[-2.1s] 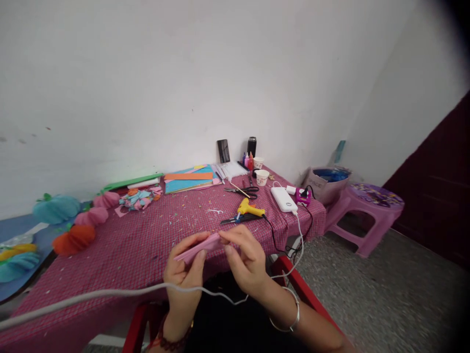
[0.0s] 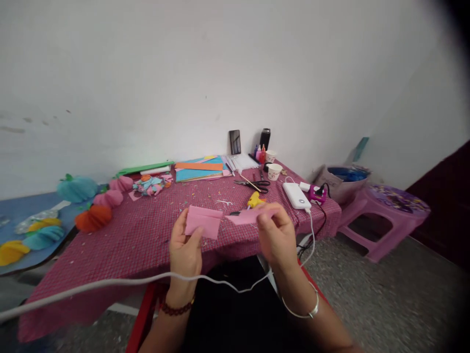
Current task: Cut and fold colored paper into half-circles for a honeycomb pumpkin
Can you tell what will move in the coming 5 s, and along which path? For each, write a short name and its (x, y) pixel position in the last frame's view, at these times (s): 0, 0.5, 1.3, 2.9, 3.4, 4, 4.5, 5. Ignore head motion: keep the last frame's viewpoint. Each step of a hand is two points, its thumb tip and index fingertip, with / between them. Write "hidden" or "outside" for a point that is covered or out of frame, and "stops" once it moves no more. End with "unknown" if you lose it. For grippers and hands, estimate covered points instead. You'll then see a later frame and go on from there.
stack of pink paper pieces: (203, 222) (221, 218) (188, 240) (194, 214) (196, 208) (192, 207) (181, 212) (209, 219)
left hand: (203, 225)/(191, 211) (214, 244)/(217, 243) (175, 241)/(176, 242) (200, 221)/(190, 202) (199, 214)/(194, 201) (196, 215)/(190, 200) (175, 218)/(171, 219) (202, 227)/(204, 229)
right hand: (260, 214)/(260, 216) (227, 205)/(229, 206) (202, 236)/(189, 230) (198, 209)/(197, 205) (206, 195)/(196, 198) (199, 208)/(195, 209) (184, 232)/(179, 213) (210, 213)/(187, 214)

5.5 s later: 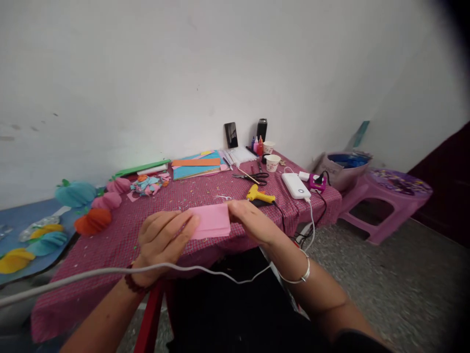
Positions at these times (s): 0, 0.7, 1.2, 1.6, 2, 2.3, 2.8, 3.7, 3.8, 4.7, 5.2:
stack of pink paper pieces: (210, 221) (210, 220) (208, 225) (206, 231) (204, 230) (204, 232) (204, 239) (207, 230) (206, 229) (198, 230) (200, 216)
left hand: (185, 232)/(200, 227) (203, 233)/(201, 238) (202, 234)/(198, 212) (204, 232)/(203, 219) (200, 227)/(199, 215) (192, 223)/(200, 220) (195, 238)/(197, 245) (199, 223)/(209, 230) (201, 223)/(207, 234) (193, 231)/(188, 244) (194, 219)/(195, 230)
right hand: (229, 204)/(223, 229) (213, 218)/(217, 224) (211, 222)/(213, 226) (209, 230)/(207, 220) (223, 208)/(227, 211) (209, 229)/(215, 232) (210, 233)/(214, 242) (214, 221)/(218, 229) (213, 221)/(217, 229) (195, 232)/(200, 230) (210, 205)/(206, 215)

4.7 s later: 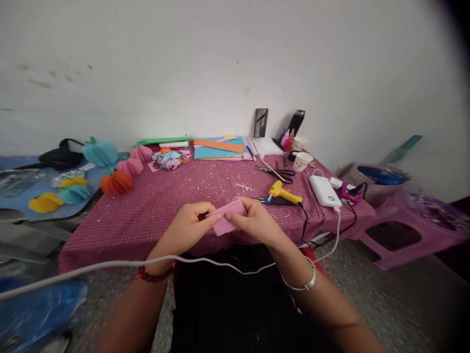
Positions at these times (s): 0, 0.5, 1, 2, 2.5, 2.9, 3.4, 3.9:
stack of pink paper pieces: (226, 216) (230, 201) (227, 211) (217, 201) (216, 201) (217, 204) (218, 199) (221, 197)
left hand: (221, 215)/(213, 227) (223, 203)/(222, 214) (225, 206)/(220, 216) (212, 206)/(213, 205) (211, 208)/(212, 207) (211, 208)/(211, 209) (217, 198)/(211, 212) (218, 198)/(215, 212)
right hand: (224, 217)/(227, 216) (246, 193)/(235, 202) (226, 218)/(230, 225) (228, 199)/(225, 195) (226, 206)/(221, 195) (222, 206)/(220, 195) (220, 204)/(223, 202) (220, 206)/(223, 215)

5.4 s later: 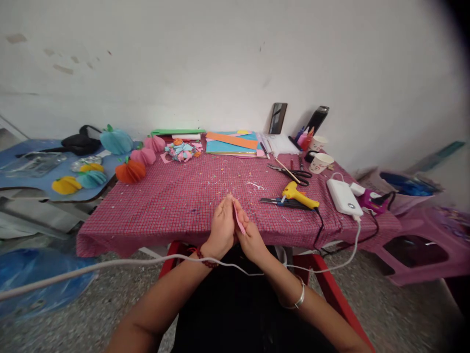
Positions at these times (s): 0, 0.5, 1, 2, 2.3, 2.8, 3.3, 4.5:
stack of pink paper pieces: (238, 217) (239, 203) (251, 220) (228, 185) (212, 184) (216, 188) (241, 187) (215, 190)
left hand: (233, 194)/(240, 210) (240, 196)/(240, 213) (253, 213)/(246, 223) (222, 177)/(230, 189) (209, 169)/(222, 178) (209, 176)/(216, 185) (237, 184)/(236, 188) (212, 196)/(207, 195)
right hand: (234, 218)/(225, 223) (235, 216)/(235, 227) (244, 233)/(243, 234) (224, 194)/(222, 211) (215, 189)/(213, 198) (216, 189)/(215, 204) (243, 194)/(248, 207) (219, 199)/(220, 199)

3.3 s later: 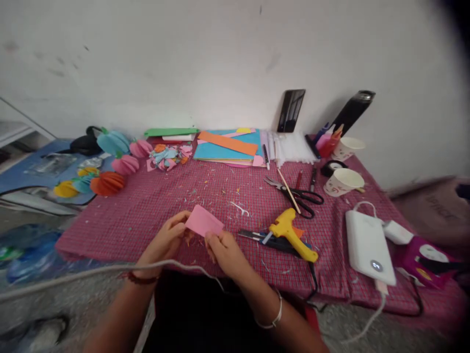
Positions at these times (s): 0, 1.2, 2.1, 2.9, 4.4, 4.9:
stack of pink paper pieces: (204, 223) (179, 219) (182, 219) (188, 229) (177, 246) (174, 258)
left hand: (194, 224)/(199, 223) (174, 226)/(170, 224) (180, 225)/(182, 214) (181, 241)/(173, 255) (158, 247)/(172, 252) (177, 269)/(188, 267)
right hand: (205, 234)/(207, 252) (185, 228)/(185, 229) (182, 227)/(188, 224) (187, 236)/(191, 233) (174, 257)/(181, 246) (168, 278)/(176, 271)

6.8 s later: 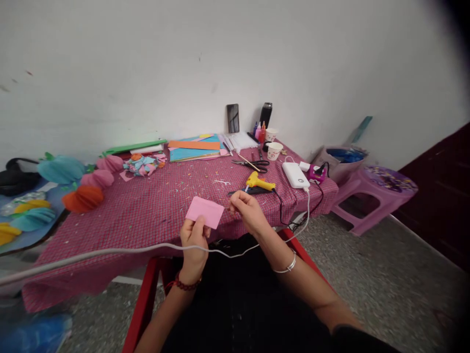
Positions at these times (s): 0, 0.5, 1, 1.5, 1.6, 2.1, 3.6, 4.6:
stack of pink paper pieces: (205, 212) (210, 210) (213, 209) (204, 201) (202, 201) (202, 205) (206, 199) (212, 199)
left hand: (205, 214)/(204, 223) (207, 221)/(205, 223) (203, 214)/(206, 223) (205, 207)/(202, 208) (202, 206)/(196, 210) (200, 209)/(198, 209) (200, 211)/(198, 209) (195, 209)/(197, 204)
right hand: (231, 197)/(234, 206) (216, 215)/(221, 216) (218, 214)/(225, 215) (211, 203)/(216, 204) (210, 202)/(214, 203) (209, 207)/(209, 208) (210, 204)/(211, 204) (212, 204)/(215, 195)

